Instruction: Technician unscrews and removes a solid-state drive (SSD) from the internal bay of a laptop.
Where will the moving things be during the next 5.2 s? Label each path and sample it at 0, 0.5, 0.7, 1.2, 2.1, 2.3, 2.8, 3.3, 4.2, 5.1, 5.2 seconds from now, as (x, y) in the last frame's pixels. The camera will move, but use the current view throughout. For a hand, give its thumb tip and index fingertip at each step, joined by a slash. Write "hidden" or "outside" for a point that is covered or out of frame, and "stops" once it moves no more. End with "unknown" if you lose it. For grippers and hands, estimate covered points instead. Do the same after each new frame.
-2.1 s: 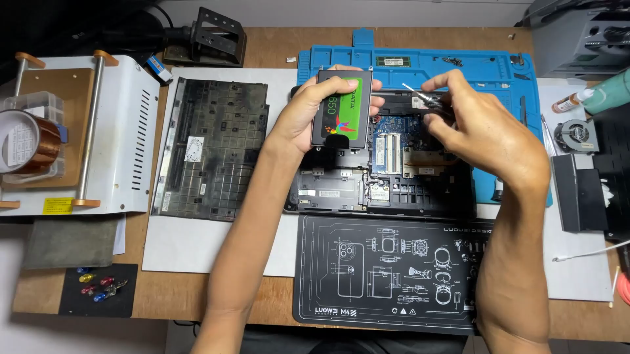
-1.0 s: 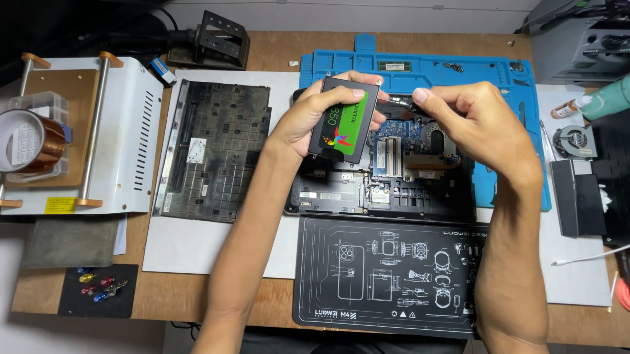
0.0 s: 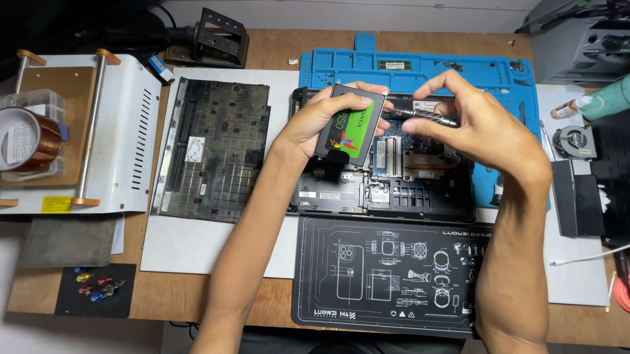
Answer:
black SSD with green label: (349, 125) (349, 124) (349, 124) (350, 124) (348, 123) (349, 123) (349, 123) (351, 124) (355, 131) stops
metal precision screwdriver: (425, 116) (421, 117) (425, 117) (422, 117) (425, 118) (422, 116) (428, 118) (433, 114) (431, 121) (418, 103) (417, 102)
left hand: (370, 102)/(385, 91) (368, 101)/(385, 90) (369, 101)/(384, 90) (368, 102)/(385, 90) (369, 101)/(385, 89) (368, 101)/(385, 89) (369, 101)/(386, 89) (369, 106)/(367, 70) (383, 113)/(378, 114) (387, 118)/(385, 121) (386, 118)/(386, 120)
right hand: (406, 128)/(418, 104) (418, 97)/(459, 136) (405, 131)/(430, 109) (416, 103)/(440, 139) (402, 135)/(418, 107) (412, 109)/(428, 139) (409, 126)/(413, 118) (414, 122)/(421, 114) (405, 130)/(412, 122) (386, 123)/(392, 116) (386, 123)/(393, 116)

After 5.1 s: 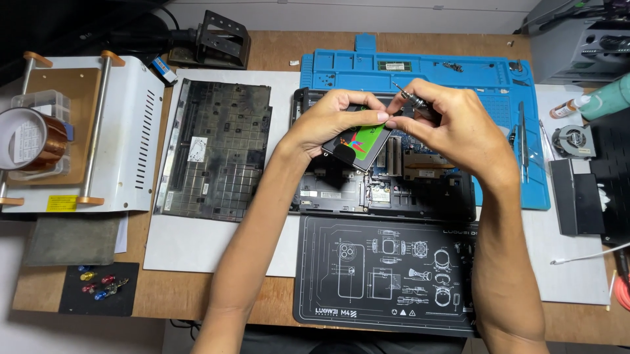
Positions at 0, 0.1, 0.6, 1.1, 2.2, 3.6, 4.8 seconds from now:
black SSD with green label: (359, 134) (359, 133) (361, 132) (360, 133) (374, 132) (367, 128) (364, 122)
metal precision screwdriver: (417, 102) (417, 102) (416, 104) (412, 102) (552, 106) (541, 107) (537, 111)
left hand: (387, 117)/(386, 121) (386, 118)/(386, 119) (384, 116)/(387, 117) (383, 108)/(393, 113) (391, 105)/(406, 107) (385, 102)/(399, 104) (380, 114)/(390, 76)
right hand: (386, 122)/(393, 116) (386, 122)/(393, 115) (389, 120)/(397, 117) (392, 116)/(401, 114) (532, 114)/(542, 123) (525, 110)/(541, 124) (522, 118)/(545, 127)

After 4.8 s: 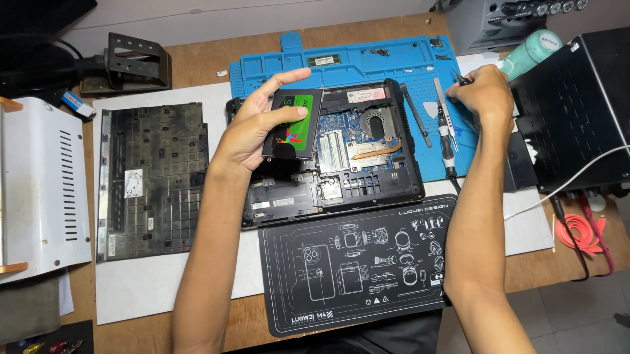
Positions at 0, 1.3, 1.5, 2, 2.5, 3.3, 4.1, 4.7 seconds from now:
black SSD with green label: (293, 124) (243, 105) (251, 103) (258, 93) (268, 97) stops
metal precision screwdriver: (463, 82) (324, 68) (336, 64) (346, 104) (333, 113) (330, 119) stops
left hand: (306, 113)/(309, 73) (252, 92)/(241, 41) (255, 87)/(247, 54) (265, 80)/(266, 76) (277, 87)/(279, 80) (283, 87)/(274, 72) stops
right hand: (452, 90)/(472, 96) (319, 82)/(321, 75) (324, 72)/(329, 73) (344, 116)/(336, 101) (315, 127)/(318, 120) (326, 105)/(349, 140) (314, 117)/(326, 140) (311, 121)/(325, 134)

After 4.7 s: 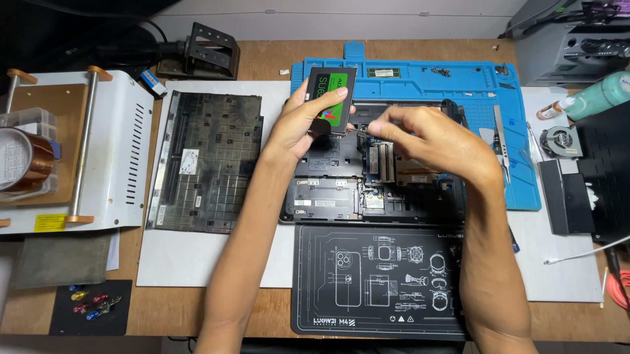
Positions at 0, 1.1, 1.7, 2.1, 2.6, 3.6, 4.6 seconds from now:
black SSD with green label: (330, 101) (321, 97) (315, 94) (311, 92) (313, 92) (320, 97) (334, 120)
metal precision screwdriver: (386, 131) (403, 99) (384, 77) (387, 69) (392, 68) (410, 89) (406, 104)
left hand: (354, 93)/(343, 78) (345, 90)/(334, 74) (326, 83)/(324, 68) (323, 83)/(318, 62) (324, 83)/(321, 62) (330, 108)/(310, 80) (350, 99)/(349, 93)
right hand: (372, 127)/(381, 142) (392, 104)/(391, 100) (384, 82)/(381, 82) (380, 76)/(389, 82) (372, 86)/(393, 65) (412, 97)/(400, 81) (393, 112)/(391, 102)

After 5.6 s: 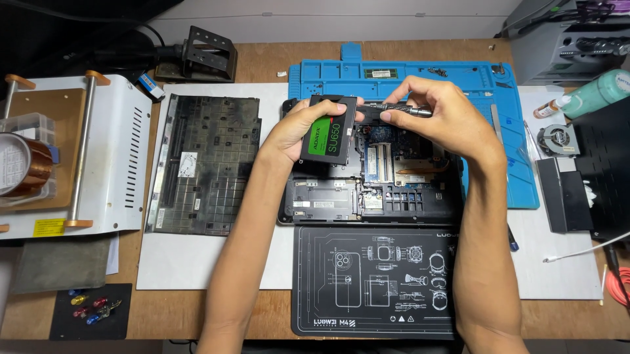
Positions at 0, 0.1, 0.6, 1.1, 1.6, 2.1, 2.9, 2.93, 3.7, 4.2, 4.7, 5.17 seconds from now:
left hand: (353, 106)/(335, 103) (354, 107)/(335, 104) (351, 107)/(351, 105) (350, 108)/(351, 106) (348, 109)/(351, 105) (349, 109)/(350, 105) (351, 110)/(350, 107) (350, 110)/(350, 108) (351, 109)/(347, 109) (352, 106)/(341, 107) (350, 104)/(329, 103) (344, 102)/(327, 101)
right hand: (388, 117)/(388, 108) (387, 117)/(388, 107) (388, 117)/(387, 105) (389, 117)/(387, 106) (385, 115)/(384, 107) (382, 114)/(383, 107) (378, 136)/(391, 102) (379, 127)/(390, 108) (381, 127)/(389, 103) (385, 106)/(392, 129) (386, 117)/(387, 118) (398, 101)/(395, 107)

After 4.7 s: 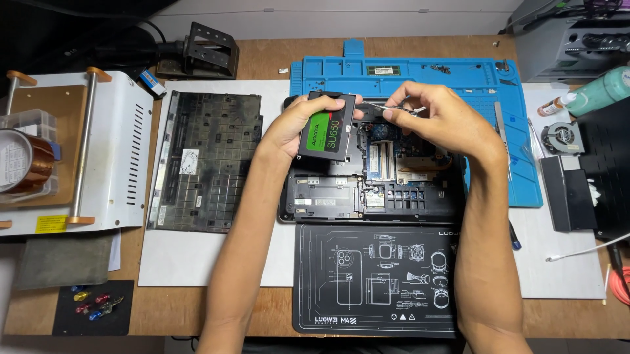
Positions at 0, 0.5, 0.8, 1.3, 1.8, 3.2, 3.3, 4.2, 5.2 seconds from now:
black SSD with green label: (327, 126) (323, 124) (324, 124) (321, 120) (321, 117) (318, 115) (317, 115) (319, 100) (326, 102)
metal precision screwdriver: (399, 110) (410, 98) (392, 77) (394, 74) (390, 85) (388, 82) (394, 81) (419, 105) (396, 120)
left hand: (353, 100)/(332, 100) (347, 99)/(329, 98) (339, 99)/(324, 97) (334, 94)/(317, 95) (330, 97)/(328, 96) (326, 94)/(327, 95) (325, 94)/(326, 94) (331, 76)/(332, 87) (340, 94)/(339, 95)
right hand: (389, 115)/(390, 115) (401, 98)/(398, 104) (392, 83)/(395, 88) (384, 78)/(388, 78) (386, 100)/(372, 91) (388, 92)/(372, 81) (392, 87)/(374, 79) (411, 114)/(403, 95) (374, 126)/(369, 122)

